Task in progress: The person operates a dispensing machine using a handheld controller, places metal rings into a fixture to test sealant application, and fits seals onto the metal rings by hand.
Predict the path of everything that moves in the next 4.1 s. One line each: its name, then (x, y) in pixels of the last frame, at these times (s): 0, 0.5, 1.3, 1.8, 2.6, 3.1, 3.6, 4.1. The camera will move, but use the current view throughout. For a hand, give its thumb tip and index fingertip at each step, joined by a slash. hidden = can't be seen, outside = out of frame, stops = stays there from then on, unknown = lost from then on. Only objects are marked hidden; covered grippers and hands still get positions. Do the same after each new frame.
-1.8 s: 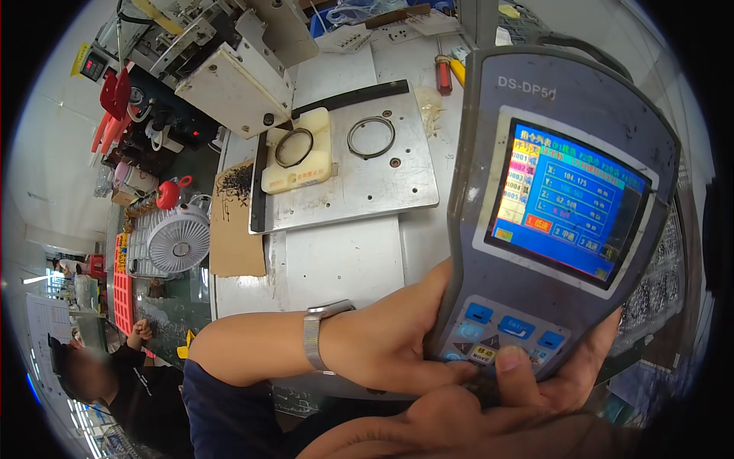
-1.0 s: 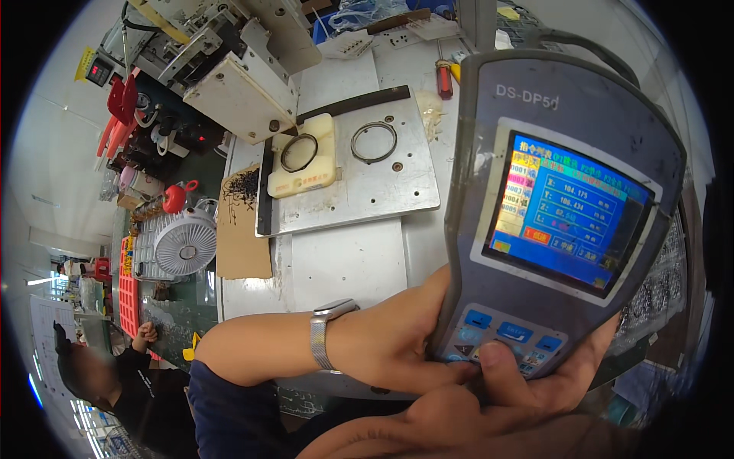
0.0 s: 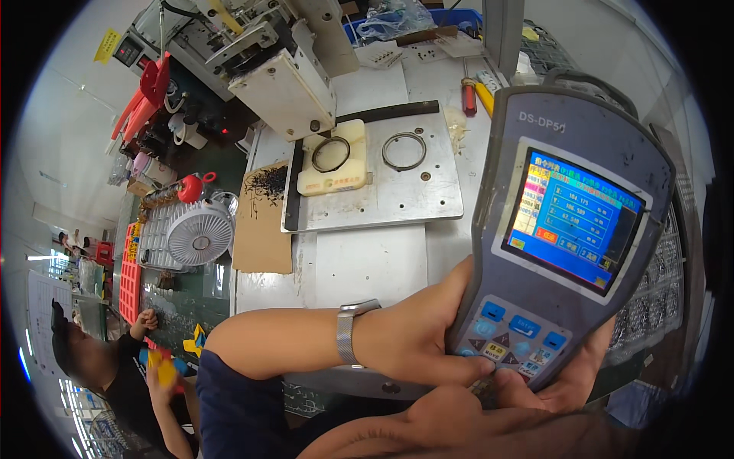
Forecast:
gray handheld controller: (562, 252) (563, 252) (566, 266) (571, 266) (564, 264) (572, 268) (586, 270) (590, 265)
left hand: (474, 378)/(509, 263) (489, 360)/(507, 260) (516, 320)/(515, 290) (513, 324)/(506, 295) (519, 297)/(527, 239) (524, 301)/(537, 238) (537, 297)/(542, 233) (540, 298)/(545, 240)
right hand: (502, 372)/(576, 267) (510, 383)/(569, 278) (504, 369)/(573, 283) (512, 362)/(593, 279) (505, 336)/(593, 243) (520, 326)/(599, 246) (539, 323)/(607, 251) (544, 325)/(607, 252)

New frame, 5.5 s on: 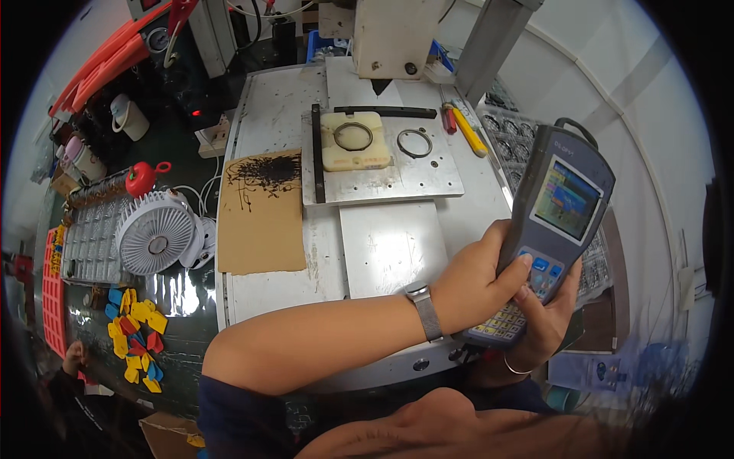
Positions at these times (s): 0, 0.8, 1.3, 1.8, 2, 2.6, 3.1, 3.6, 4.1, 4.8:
gray handheld controller: (548, 239) (547, 240) (545, 239) (545, 240) (545, 239) (554, 237) (564, 237) (568, 235) (578, 235) (567, 240)
left hand: (523, 262)/(514, 232) (520, 262)/(514, 235) (517, 264)/(513, 232) (520, 263)/(515, 234) (520, 264)/(514, 233) (530, 262)/(518, 227) (534, 262)/(521, 241) (535, 263)/(522, 237) (539, 273)/(528, 238) (533, 281)/(518, 230)

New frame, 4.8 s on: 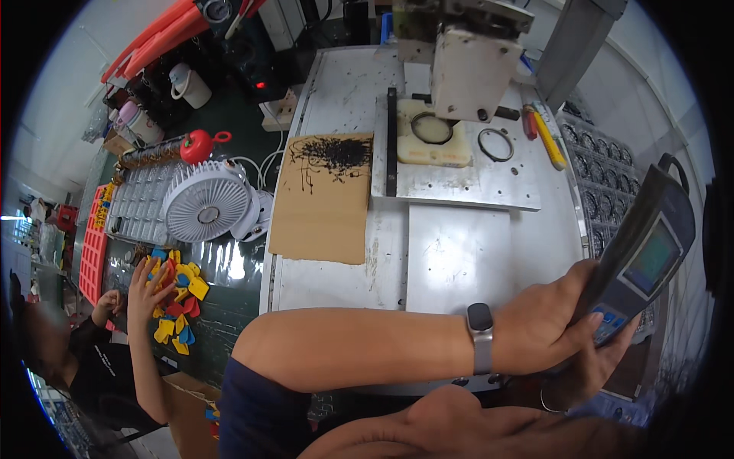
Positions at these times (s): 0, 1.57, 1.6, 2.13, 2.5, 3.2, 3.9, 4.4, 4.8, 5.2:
gray handheld controller: (631, 281) (590, 270) (590, 273) (594, 274) (587, 268) (587, 267) (591, 272) (592, 273) (584, 266) (590, 273)
left hand: (591, 320)/(587, 260) (561, 287)/(568, 245) (561, 288)/(568, 245) unknown
right hand: (585, 319)/(620, 284) (561, 330)/(614, 258) (562, 330)/(614, 258) (564, 325)/(613, 256) (563, 324)/(612, 256) (562, 322)/(610, 255) (557, 328)/(613, 253) (567, 321)/(614, 254) (564, 318)/(609, 256) (565, 322)/(610, 258)

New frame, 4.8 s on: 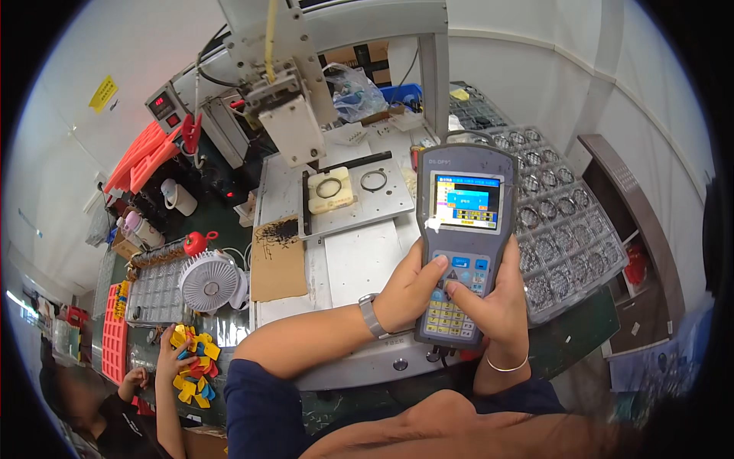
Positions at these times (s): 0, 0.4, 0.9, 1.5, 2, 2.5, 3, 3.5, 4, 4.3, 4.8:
gray handheld controller: (462, 241) (463, 242) (465, 245) (473, 239) (487, 239) (476, 241) (480, 241) (496, 240) (461, 232) (455, 227) (462, 245)
right hand: (453, 284)/(483, 223) (453, 286)/(485, 224) (457, 288)/(490, 228) (466, 285)/(497, 228) (488, 283)/(520, 251) (479, 273)/(474, 238) (454, 271)/(471, 247) (505, 281)/(537, 256) (477, 248)/(480, 211) (470, 240)/(479, 202) (461, 267)/(466, 229)

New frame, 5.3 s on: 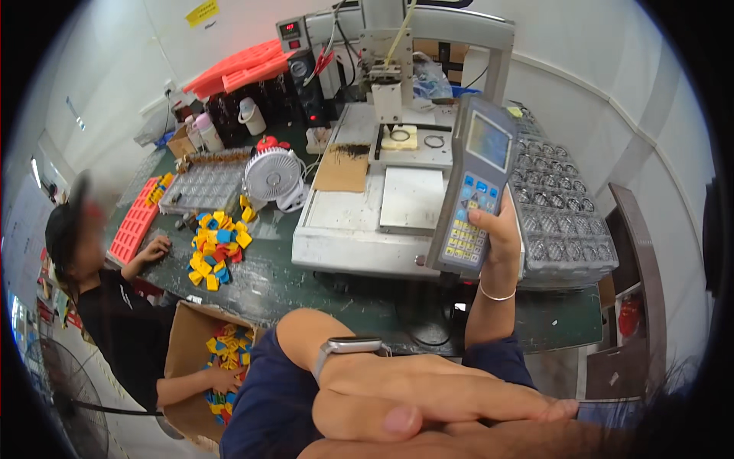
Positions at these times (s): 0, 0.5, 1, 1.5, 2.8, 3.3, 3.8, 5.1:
gray handheld controller: (475, 186) (485, 176) (491, 174) (479, 178) (481, 183) (565, 221) (574, 326) (565, 310)
left hand: (387, 446)/(524, 444) (464, 310)/(481, 288) (466, 226)/(466, 160) (443, 220)/(453, 170) (447, 237)/(451, 167) (447, 215)/(468, 179) (444, 267)/(462, 225) (366, 170)/(337, 135)
right hand: (468, 213)/(475, 172) (468, 220)/(504, 160) (480, 211)/(519, 159) (472, 203)/(494, 167) (475, 193)/(490, 172) (561, 249)/(578, 229) (579, 328)/(579, 328) (420, 285)/(426, 265)

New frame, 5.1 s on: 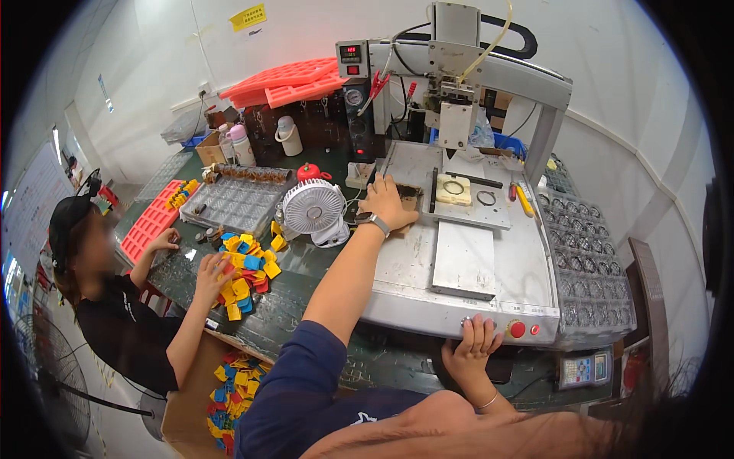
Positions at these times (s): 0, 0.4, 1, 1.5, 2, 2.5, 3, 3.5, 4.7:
sealant-stained cardboard sheet: (401, 202) (402, 187) (406, 187) (406, 186) (407, 186) (411, 183) (403, 173) (401, 198) (385, 205)
left hand: (412, 216)/(386, 175) (417, 201)/(387, 170) (418, 200)/(387, 170) (419, 200)/(387, 170) (419, 198)/(387, 169) (422, 194)/(388, 169) (414, 182)/(390, 173) (411, 210)/(387, 184) (415, 222)/(428, 200)

